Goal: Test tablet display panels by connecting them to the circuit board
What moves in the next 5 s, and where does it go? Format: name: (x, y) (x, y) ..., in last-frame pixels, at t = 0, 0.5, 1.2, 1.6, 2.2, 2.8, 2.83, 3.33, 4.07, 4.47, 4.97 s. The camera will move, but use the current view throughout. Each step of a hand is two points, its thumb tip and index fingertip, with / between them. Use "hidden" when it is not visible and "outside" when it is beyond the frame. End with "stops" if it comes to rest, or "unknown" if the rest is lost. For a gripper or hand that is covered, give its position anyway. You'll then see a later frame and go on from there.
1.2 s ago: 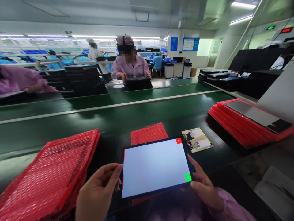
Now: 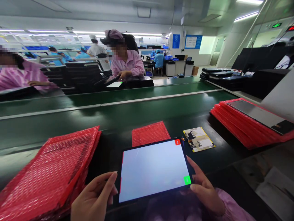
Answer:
tablet display panel: (154, 170) (154, 171) (154, 171) (156, 170) (153, 170) (152, 170) (152, 170) (153, 169) (171, 147) (158, 159) (158, 156)
orange flex cable: (184, 139) (184, 139) (184, 139) (184, 139) (184, 139) (184, 139) (184, 139) (184, 139) (184, 139) (184, 139) (160, 144)
left hand: (120, 173)/(116, 175) (120, 171)/(116, 174) (122, 172)/(119, 175) (126, 168)/(120, 160) (128, 164)/(126, 160) (128, 164)/(124, 159) (128, 164)/(124, 159) (130, 164)/(125, 158) (132, 168)/(134, 161) (130, 158)/(133, 151) (159, 160)/(161, 145)
right hand: (191, 187)/(188, 159) (191, 187)/(187, 159) (190, 189)/(189, 161) (193, 184)/(189, 159) (155, 188)/(147, 185) (201, 133)/(197, 130) (200, 132)/(196, 130) (197, 133)/(191, 131) (189, 155)/(187, 149) (174, 175)/(162, 168) (163, 194)/(161, 179)

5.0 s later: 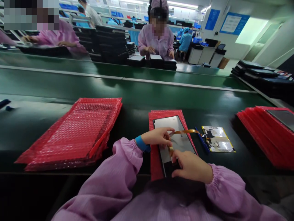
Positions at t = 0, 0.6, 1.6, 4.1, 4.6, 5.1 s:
tablet display panel: (174, 142) (174, 145) (174, 144) hidden outside outside
red bubble wrap bag: (157, 155) (157, 155) (156, 149) hidden outside (290, 122)
orange flex cable: (180, 132) (181, 127) (228, 152) stops
left hand: (175, 146)/(177, 133) (173, 133)/(176, 126) (155, 127)/(151, 131) unknown
right hand: (172, 177)/(172, 164) (182, 152)/(181, 151) (191, 147)/(190, 143) unknown

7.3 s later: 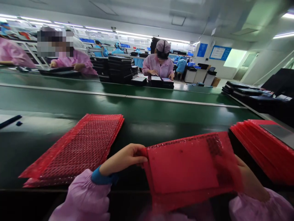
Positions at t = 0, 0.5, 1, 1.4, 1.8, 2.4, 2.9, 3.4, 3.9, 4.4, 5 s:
tablet display panel: (186, 165) (178, 162) (172, 160) (169, 156) (169, 156) (169, 156) (168, 149) (168, 153) (168, 154) (167, 153) (165, 153)
red bubble wrap bag: (189, 169) (150, 152) (170, 157) (171, 160) (169, 154) stops
orange flex cable: (213, 163) (213, 163) (213, 163) (213, 163) (220, 159) (189, 156) (182, 144) (181, 152) (180, 151) (181, 148) (174, 154)
left hand: (150, 160)/(148, 160) (128, 155)/(124, 154) (163, 188)/(160, 181) (163, 185)/(161, 188) (146, 172)/(145, 186) (181, 186)/(179, 190) (175, 176)/(175, 170) (164, 192)/(168, 180) (160, 193)/(165, 183) (157, 196)/(165, 190) (159, 197)/(166, 191)

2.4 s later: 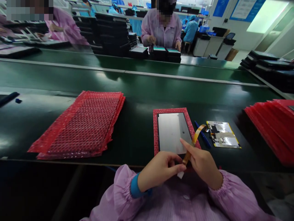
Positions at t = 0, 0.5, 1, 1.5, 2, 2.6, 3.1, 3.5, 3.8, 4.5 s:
tablet display panel: (175, 134) (174, 131) (174, 134) (173, 135) (173, 135) (171, 135) (171, 135) (172, 135) (172, 135) (176, 140)
orange flex cable: (195, 138) (189, 125) (188, 133) (186, 132) (187, 129) (179, 134) (179, 134) (180, 134) (181, 135) (182, 129)
left hand: (187, 166)/(184, 168) (180, 156)/(180, 150) (168, 167)/(173, 158) (165, 167)/(170, 161) (161, 172)/(170, 167) (164, 173)/(170, 168) (164, 173)/(171, 166) (165, 173)/(172, 167) (165, 175)/(172, 166) (164, 171)/(170, 163)
right hand: (191, 153)/(179, 140) (184, 147)/(184, 143) (176, 150)/(177, 153) (174, 149)/(174, 147) (173, 151)/(173, 149) (170, 153)/(169, 153) (169, 153)/(169, 153) (169, 154)/(169, 154) (169, 154)/(169, 154) (193, 160)/(188, 154)

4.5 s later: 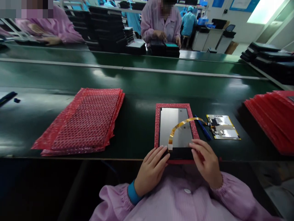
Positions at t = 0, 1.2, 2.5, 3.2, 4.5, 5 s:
left hand: (165, 162)/(172, 155) (170, 163)/(174, 155) (166, 161)/(167, 151) (164, 163)/(168, 156) (164, 165)/(170, 156) (151, 155)/(158, 144)
right hand: (193, 151)/(189, 146) (187, 163)/(179, 155) (191, 161)/(185, 154) (187, 159)/(182, 150) (191, 164)/(187, 155) (183, 158)/(185, 142)

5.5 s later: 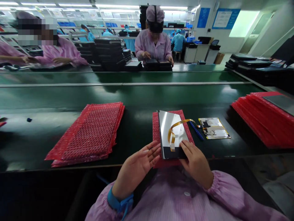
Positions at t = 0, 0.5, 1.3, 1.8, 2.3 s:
tablet display panel: (174, 134) (183, 125) (164, 131) (167, 134) (171, 136)
left hand: (147, 151)/(157, 142) (158, 153)/(164, 143) (161, 148)/(165, 149) (163, 152)/(169, 153) (165, 155)/(167, 148)
right hand: (183, 155)/(180, 144) (196, 142)/(191, 133) (212, 121)/(206, 119) (212, 125)/(206, 121) (214, 129)/(213, 120)

